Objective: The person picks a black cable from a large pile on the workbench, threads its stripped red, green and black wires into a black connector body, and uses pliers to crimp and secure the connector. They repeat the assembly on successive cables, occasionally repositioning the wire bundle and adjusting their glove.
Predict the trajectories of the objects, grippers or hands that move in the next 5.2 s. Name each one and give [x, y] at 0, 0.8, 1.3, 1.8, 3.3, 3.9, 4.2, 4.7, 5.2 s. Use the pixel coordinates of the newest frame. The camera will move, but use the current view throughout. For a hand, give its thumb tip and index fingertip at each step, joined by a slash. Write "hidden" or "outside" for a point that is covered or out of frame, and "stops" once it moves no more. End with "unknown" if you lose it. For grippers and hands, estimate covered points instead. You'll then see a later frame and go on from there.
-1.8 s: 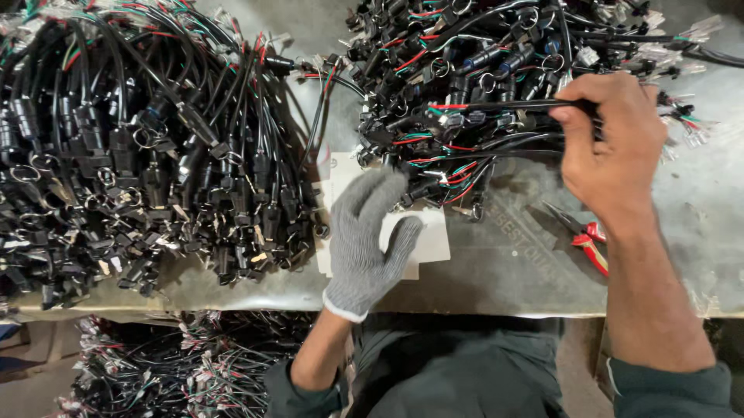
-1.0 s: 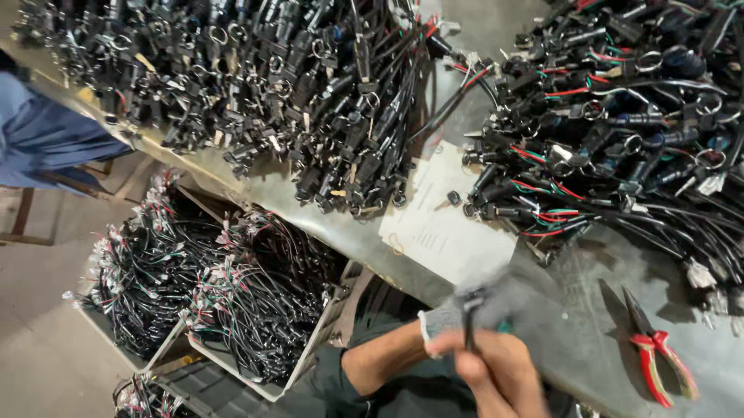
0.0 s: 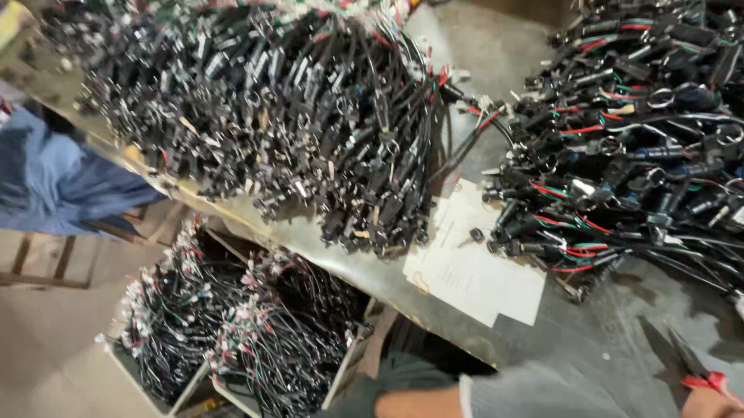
red and yellow pliers: [702, 381] [702, 381] [702, 381] [702, 381] [702, 381] [731, 405] [652, 333] stops
black cable with key switch: [524, 292] [480, 283] [480, 285] [428, 255] [503, 234] [575, 260] [613, 273] [619, 353] [635, 356]
left hand: [588, 406]/[612, 417] [546, 335]/[544, 272] [571, 346]/[571, 321] [520, 332]/[516, 270] [527, 347]/[542, 314] [513, 337]/[537, 325] [531, 375]/[556, 324] [490, 334]/[515, 314] [506, 360]/[517, 320]
right hand: [611, 367]/[600, 329] [567, 348]/[567, 317] [576, 354]/[577, 321] [524, 344]/[530, 317] [532, 347]/[530, 339] [700, 391]/[711, 389] [588, 332]/[681, 324] [535, 359]/[536, 335] [538, 350]/[539, 341]

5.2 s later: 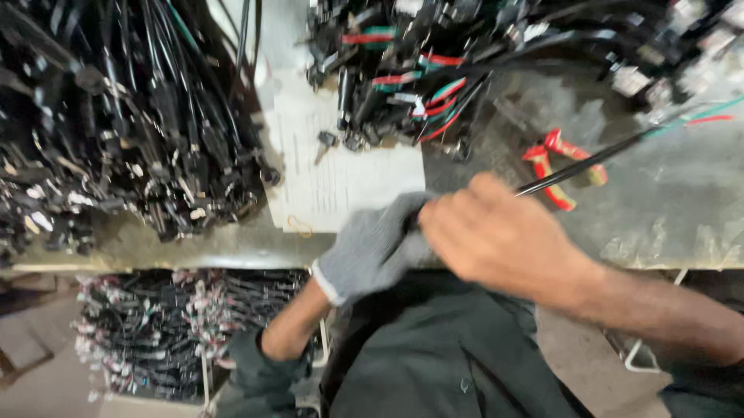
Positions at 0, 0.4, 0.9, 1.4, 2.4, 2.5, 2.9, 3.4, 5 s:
red and yellow pliers: [546, 152] [542, 152] [483, 222] [468, 221] [464, 239] [464, 232] [470, 233] [521, 171] [521, 171]
black cable with key switch: [535, 187] [451, 106] [528, 144] [515, 161] [517, 147] [521, 152] [544, 174] outside hidden
left hand: [428, 243]/[424, 197] [398, 230]/[407, 214] [448, 270]/[434, 195] [434, 287]/[422, 197] [430, 253]/[414, 186] [441, 270]/[430, 198] [446, 275]/[440, 205] [193, 147]/[72, 101] [387, 218]/[388, 183]
right hand: [452, 220]/[449, 210] [502, 183]/[564, 151] [466, 231]/[454, 198] [439, 223]/[457, 203] [437, 245]/[457, 215] [442, 234]/[460, 208] [442, 245]/[452, 223] [482, 101]/[518, 49] [445, 236]/[454, 242]

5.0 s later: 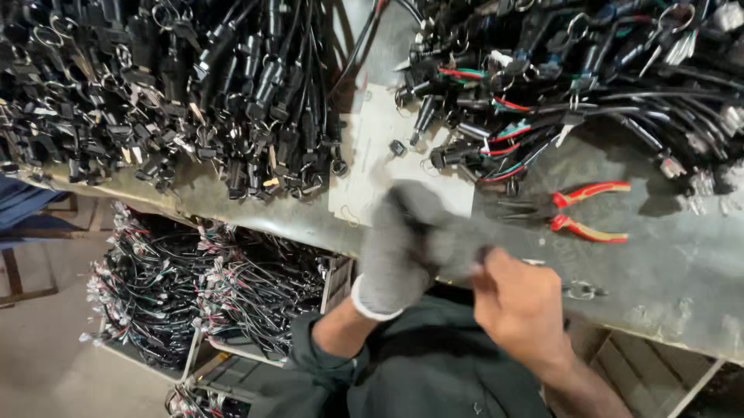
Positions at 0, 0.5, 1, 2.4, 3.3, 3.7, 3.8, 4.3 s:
red and yellow pliers: [565, 212] [565, 212] [565, 212] [565, 212] [565, 212] [565, 212] [559, 222] [522, 244]
black cable with key switch: [448, 242] [635, 353] [459, 179] [414, 174] [480, 158] [454, 120] [496, 134] [586, 214]
left hand: [428, 228]/[435, 200] [573, 386]/[582, 373] [453, 226]/[469, 203] [480, 256]/[476, 214] [483, 250]/[498, 229] [434, 206]/[448, 197] [443, 214]/[457, 204] [442, 264]/[448, 225]
right hand: [475, 261]/[482, 270] [599, 259]/[623, 230] [493, 231]/[505, 182] [489, 250]/[478, 235] [480, 259]/[492, 230] [520, 242]/[569, 199] [529, 238]/[572, 214] [481, 241]/[505, 232]

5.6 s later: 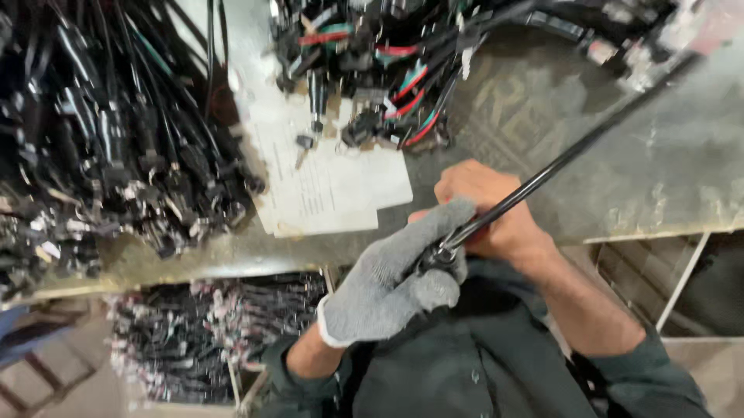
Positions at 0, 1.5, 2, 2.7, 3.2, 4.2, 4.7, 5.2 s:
red and yellow pliers: [465, 230] [496, 153] stops
black cable with key switch: hidden [520, 92] [439, 274] [473, 163] [488, 154] hidden hidden hidden
black cable with key switch: hidden hidden hidden hidden hidden [474, 37] [484, 193] [376, 258]
left hand: [450, 274]/[453, 197] [437, 206]/[446, 181] [452, 228]/[457, 176] [467, 227]/[482, 234] [452, 232]/[442, 211] [403, 180]/[373, 131] [477, 271]/[479, 257] [395, 228]/[412, 213]
right hand: [423, 220]/[453, 204] [543, 116]/[561, 78] [417, 292]/[395, 270] [524, 159]/[489, 169] [494, 183]/[486, 186] [503, 63]/[496, 57] [498, 197]/[470, 206] [418, 278]/[420, 261]

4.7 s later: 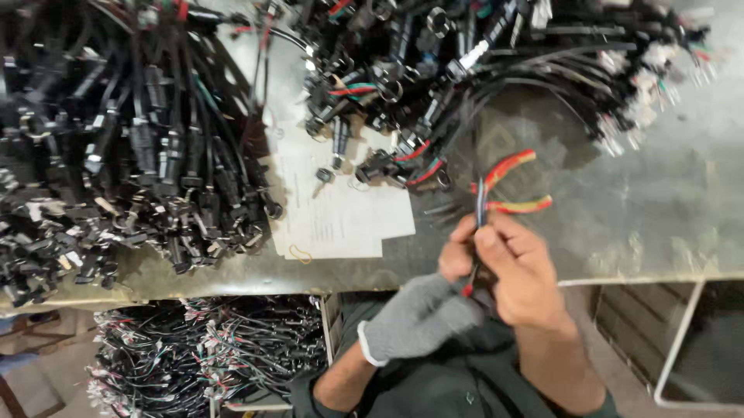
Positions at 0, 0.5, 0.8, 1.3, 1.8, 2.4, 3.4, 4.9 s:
black cable with key switch: [480, 232] [379, 283] [391, 225] [509, 301] [388, 236] [329, 244] [340, 213] [409, 149]
left hand: [473, 305]/[475, 293] [399, 254]/[414, 243] [397, 235]/[410, 199] [538, 345]/[516, 293] [396, 255]/[405, 245] [417, 263]/[384, 227] [429, 254]/[409, 209] [418, 235]/[417, 203]
right hand: [492, 236]/[466, 243] [417, 307]/[419, 290] [435, 249]/[448, 234] [726, 328]/[712, 333] [438, 238]/[411, 227] [448, 248]/[442, 221] [440, 252]/[437, 224] [442, 271]/[469, 202]

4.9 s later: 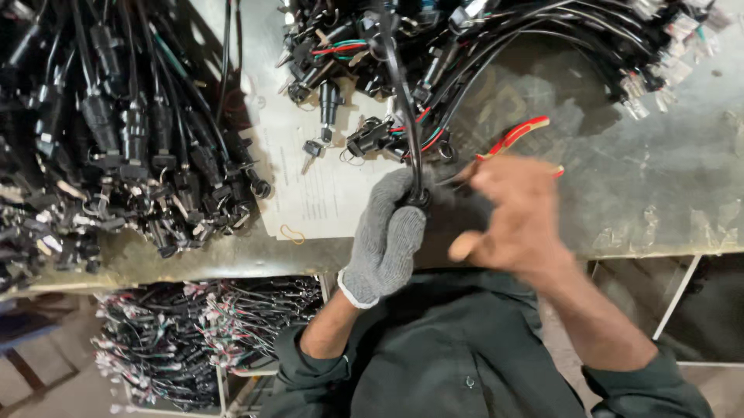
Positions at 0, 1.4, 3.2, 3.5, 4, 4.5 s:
red and yellow pliers: [494, 160] [462, 217] [507, 161] stops
black cable with key switch: [407, 116] [455, 140] [202, 125] hidden hidden hidden
black cable with key switch: hidden hidden hidden [463, 78] [433, 207] [438, 276]
left hand: [417, 212]/[415, 177] [440, 254]/[409, 194] [253, 235]/[217, 186] [342, 182]/[287, 121] [402, 321]/[415, 307] [366, 237]/[382, 222]
right hand: [442, 247]/[472, 174] [453, 223]/[460, 196] [450, 198]/[475, 148] [429, 139]/[408, 118] [460, 180]/[433, 190] [406, 355]/[405, 337]

